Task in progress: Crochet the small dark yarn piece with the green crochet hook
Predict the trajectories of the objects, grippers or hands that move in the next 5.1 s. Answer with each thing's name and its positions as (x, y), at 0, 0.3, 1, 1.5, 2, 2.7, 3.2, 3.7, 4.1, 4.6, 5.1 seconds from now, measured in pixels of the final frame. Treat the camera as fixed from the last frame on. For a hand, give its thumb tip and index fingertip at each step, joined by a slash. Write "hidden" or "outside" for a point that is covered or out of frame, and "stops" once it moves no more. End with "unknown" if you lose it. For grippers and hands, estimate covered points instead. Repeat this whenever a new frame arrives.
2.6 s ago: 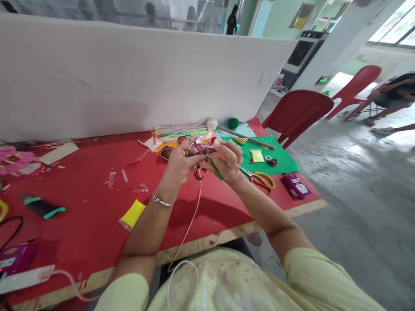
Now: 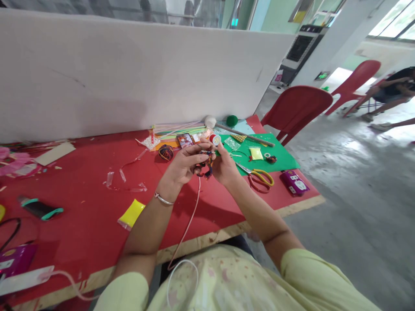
green crochet hook: (217, 153) (217, 155) (227, 165) (222, 164) (221, 167) (234, 167) (241, 165) (239, 160) (223, 167) (237, 162) (230, 164)
left hand: (209, 158)/(210, 146) (209, 157)/(207, 143) (208, 158)/(207, 143) (209, 159)/(205, 136) (211, 156)/(202, 133) (205, 161)/(205, 142) (204, 164)/(207, 146) (207, 164)/(210, 145) (212, 157)/(205, 136) (206, 160)/(210, 144) (212, 156)/(206, 137)
right hand: (217, 140)/(202, 142) (219, 143)/(213, 156) (210, 161)/(211, 156) (206, 163)/(209, 157) (206, 160)/(207, 155) (214, 165)/(209, 158) (219, 164)/(215, 163) (221, 156)/(214, 163) (210, 163)/(211, 154) (223, 166)/(215, 155) (220, 164)/(210, 156)

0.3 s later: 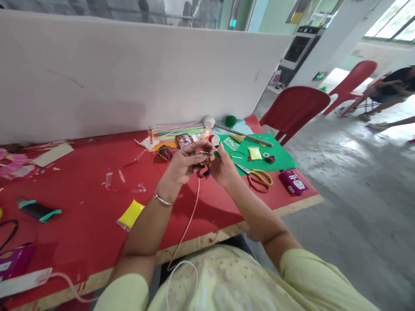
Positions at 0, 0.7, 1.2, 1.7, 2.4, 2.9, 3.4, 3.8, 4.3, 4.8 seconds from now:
green crochet hook: (217, 155) (226, 165) (222, 164) (221, 167) (233, 167) (240, 165) (238, 160) (222, 167) (236, 162) (229, 164)
left hand: (208, 157)/(207, 143) (208, 158)/(206, 143) (208, 159)/(205, 136) (210, 156)/(201, 133) (204, 161)/(204, 142) (203, 164)/(206, 146) (207, 164)/(209, 145) (211, 157)/(204, 136) (205, 160)/(209, 144) (211, 156)/(206, 137)
right hand: (219, 143)/(212, 156) (209, 161)/(210, 156) (206, 163)/(209, 157) (206, 160)/(207, 155) (213, 165)/(208, 158) (219, 164)/(214, 163) (220, 156)/(213, 163) (209, 163)/(210, 154) (222, 166)/(214, 155) (220, 164)/(210, 156)

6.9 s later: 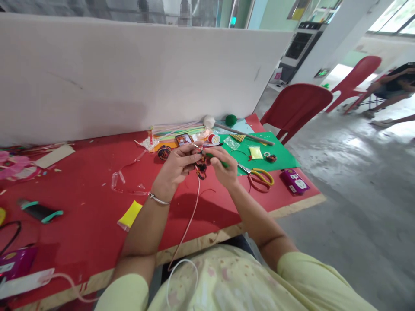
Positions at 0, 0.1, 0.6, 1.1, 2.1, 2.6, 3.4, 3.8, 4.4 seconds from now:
green crochet hook: (220, 162) (218, 155) (232, 155) (228, 156) (220, 157) (217, 171) (236, 160) (219, 160) (230, 164)
small dark yarn piece: (202, 165) (202, 167) (200, 165) (195, 163) (201, 162) (198, 158) (194, 167) (198, 157) (193, 168)
left hand: (204, 157)/(203, 145) (203, 160)/(204, 146) (203, 161)/(203, 148) (200, 158)/(200, 146) (205, 158)/(203, 147) (206, 153)/(198, 138) (197, 163)/(201, 149) (205, 156)/(204, 144) (197, 160)/(200, 147)
right hand: (210, 158)/(204, 152) (216, 150)/(207, 153) (213, 155)/(210, 161) (204, 167)/(198, 159) (217, 153)/(209, 156) (204, 162)/(201, 154) (223, 161)/(216, 157) (217, 155)/(209, 153) (215, 167)/(210, 157)

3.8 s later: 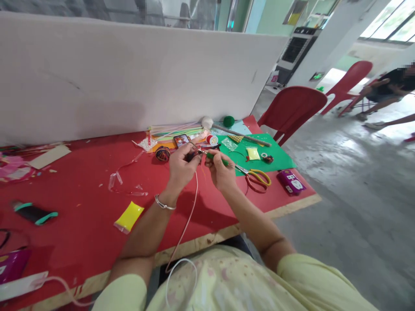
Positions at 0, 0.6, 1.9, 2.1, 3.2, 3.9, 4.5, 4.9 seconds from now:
green crochet hook: (218, 161) (228, 164) (215, 155) (222, 147) (229, 166) (221, 163) (224, 161) (234, 169)
small dark yarn piece: (196, 157) (192, 168) (196, 164) (192, 167) (194, 166) (202, 161) (197, 168) (196, 167)
left hand: (204, 156)/(202, 144) (195, 160)/(199, 147) (201, 156)/(201, 147) (197, 162)/(199, 151) (199, 166)/(202, 164) (204, 159)/(204, 146) (198, 160)/(200, 146) (198, 162)/(201, 150)
right hand: (215, 156)/(208, 154) (214, 167)/(209, 158) (216, 149)/(206, 149) (216, 141)/(210, 148) (211, 171)/(204, 167) (218, 154)/(212, 155) (220, 160)/(214, 155) (217, 169)/(214, 161)

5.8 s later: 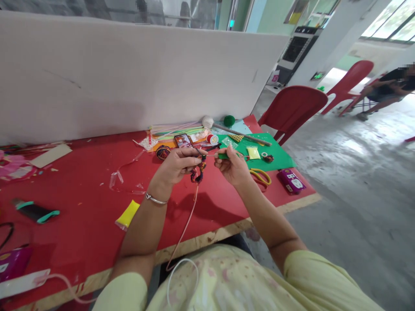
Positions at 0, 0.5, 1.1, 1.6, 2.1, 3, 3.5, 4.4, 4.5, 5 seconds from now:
green crochet hook: (226, 157) (227, 159) (229, 161) (237, 166) (242, 166) (232, 163) stops
left hand: (201, 162)/(205, 154) (203, 158)/(199, 160) (202, 157)/(198, 163) (202, 158)/(198, 163) (204, 163)/(201, 163) (203, 159)/(204, 158) (203, 157)/(205, 157) (202, 156)/(204, 153) (202, 155)/(204, 153) (203, 156)/(204, 156)
right hand: (227, 144)/(220, 153) (228, 151)/(222, 155) (229, 158)/(221, 156) (223, 168)/(219, 161) (228, 171)/(222, 165) (228, 162)/(223, 159) (230, 159)/(222, 158) (228, 158)/(220, 157) stops

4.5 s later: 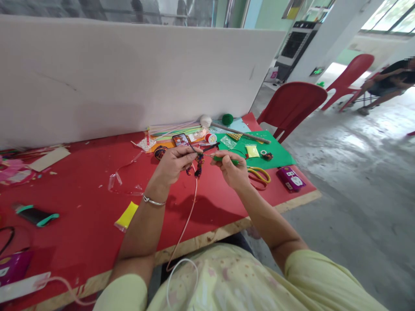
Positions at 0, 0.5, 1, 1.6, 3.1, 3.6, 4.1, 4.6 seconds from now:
green crochet hook: (225, 160) (226, 161) (225, 161) (210, 147) (196, 137) stops
small dark yarn piece: (197, 164) (195, 165) (194, 165) (183, 157) (178, 145) stops
left hand: (198, 155)/(200, 152) (199, 156)/(201, 156) (199, 154)/(199, 156) (181, 141)/(185, 146) (176, 139)/(174, 142) (174, 137)/(170, 140) (171, 137)/(170, 138) (171, 135)/(170, 137)
right hand: (224, 157)/(216, 156) (223, 159)/(218, 158) (217, 157)/(212, 158) (203, 141)/(196, 145) (189, 132)/(183, 134) (192, 128)/(185, 134) (191, 130)/(188, 134) (190, 131)/(186, 133)

